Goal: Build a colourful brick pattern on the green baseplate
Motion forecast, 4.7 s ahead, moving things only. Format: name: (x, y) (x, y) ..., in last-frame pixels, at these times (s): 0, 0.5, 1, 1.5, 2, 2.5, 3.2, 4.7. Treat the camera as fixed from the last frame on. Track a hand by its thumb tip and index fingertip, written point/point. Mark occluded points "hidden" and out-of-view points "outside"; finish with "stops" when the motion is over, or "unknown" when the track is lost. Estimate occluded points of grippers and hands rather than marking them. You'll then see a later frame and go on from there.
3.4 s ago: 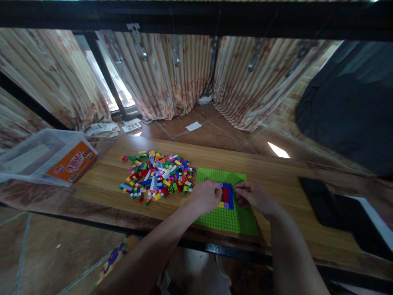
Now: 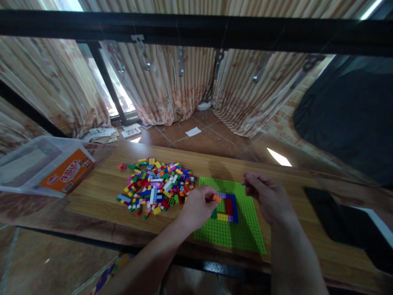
orange brick: (217, 198) (190, 181) (189, 189) stops
left hand: (216, 203)/(219, 198) (191, 183)/(191, 187) (170, 179)/(171, 179) (170, 182)/(173, 181) (166, 180)/(170, 176) (112, 172)/(113, 162) (123, 182)/(129, 178) (139, 170)/(145, 164)
right hand: (246, 175)/(244, 179) (214, 187)/(211, 186) (186, 193)/(186, 188) (188, 193)/(187, 190) (188, 193)/(188, 188) (188, 191)/(188, 189) (187, 191)/(188, 189) (195, 187)/(194, 187)

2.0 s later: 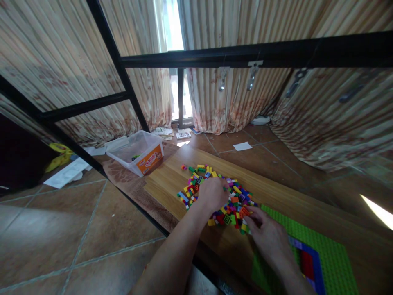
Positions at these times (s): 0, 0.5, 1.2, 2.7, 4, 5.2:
yellow brick: (201, 166) (201, 166) (201, 166) hidden (293, 222) (297, 246)
left hand: (227, 192)/(229, 190) (177, 167)/(178, 159) (183, 178)/(187, 176) (198, 173)/(202, 168) (291, 225)/(304, 209) (279, 232)/(286, 225)
right hand: (247, 216)/(245, 210) (250, 214)/(246, 210) (249, 214)/(246, 211) (260, 213)/(255, 212) (300, 230)/(290, 219) (302, 252)/(296, 246)

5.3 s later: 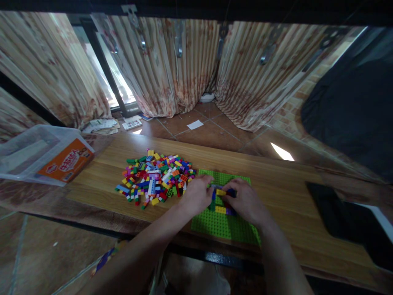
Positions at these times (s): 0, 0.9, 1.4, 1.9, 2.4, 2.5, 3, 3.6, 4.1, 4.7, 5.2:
left hand: (211, 189)/(215, 183) (216, 189)/(218, 187) (216, 190)/(218, 188) (216, 188)/(219, 187) (217, 192)/(217, 187) (217, 192)/(217, 188) (217, 193)/(217, 189) (219, 194)/(218, 190) (213, 185)/(215, 181) (178, 164)/(184, 165) (184, 169)/(189, 169)
right hand: (225, 196)/(222, 193) (225, 189)/(227, 188) (224, 190)/(226, 189) (230, 189)/(229, 187) (227, 192)/(227, 188) (228, 192)/(227, 188) (226, 193)/(227, 189) (226, 195)/(228, 188) (225, 195)/(226, 188) (233, 179)/(233, 180) (240, 175)/(238, 177)

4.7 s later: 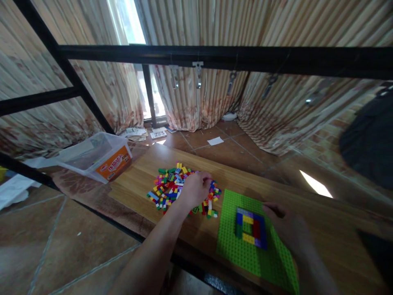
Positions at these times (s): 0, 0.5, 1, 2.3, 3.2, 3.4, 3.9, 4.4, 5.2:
lime green brick: (198, 208) (198, 208) (198, 208) (198, 208) (198, 205) (214, 198) (234, 210) (247, 228) (250, 227)
left hand: (209, 181)/(213, 183) (213, 187)/(217, 187) (206, 180)/(210, 180) (192, 173)/(197, 175) (194, 173)/(198, 175) (198, 175)/(201, 176) (235, 214)/(238, 213) (245, 230)/(247, 230) (249, 229)/(247, 229)
right hand: (264, 207)/(262, 208) (273, 204)/(269, 205) (275, 203)/(270, 205) (213, 209)/(209, 208) (196, 208)/(195, 206) (213, 200)/(208, 201) (255, 222)/(255, 221) (253, 225)/(249, 226) (258, 228)/(253, 227)

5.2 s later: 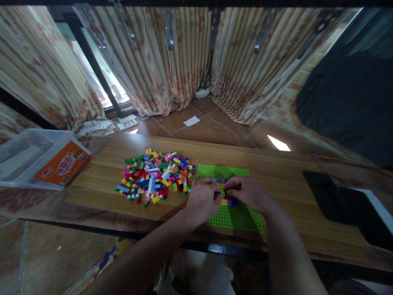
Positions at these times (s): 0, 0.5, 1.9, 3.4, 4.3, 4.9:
left hand: (221, 194)/(220, 195) (216, 193)/(217, 194) (220, 194)/(218, 198) (221, 194)/(221, 201) (221, 194)/(220, 201) (200, 172)/(206, 172)

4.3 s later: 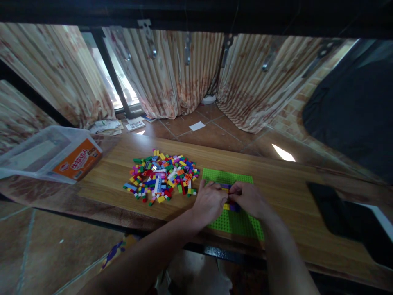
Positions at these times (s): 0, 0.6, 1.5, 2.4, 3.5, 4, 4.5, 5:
small yellow brick: hidden hidden hidden (194, 184) (225, 202) stops
left hand: (224, 199)/(223, 205) (205, 175)/(210, 176) (169, 152)/(173, 150) (173, 156)/(178, 156) (221, 204)/(224, 209) stops
right hand: (231, 196)/(230, 196) (227, 197)/(234, 199) (227, 195)/(235, 200) (195, 183)/(193, 185) (229, 203)/(227, 205) stops

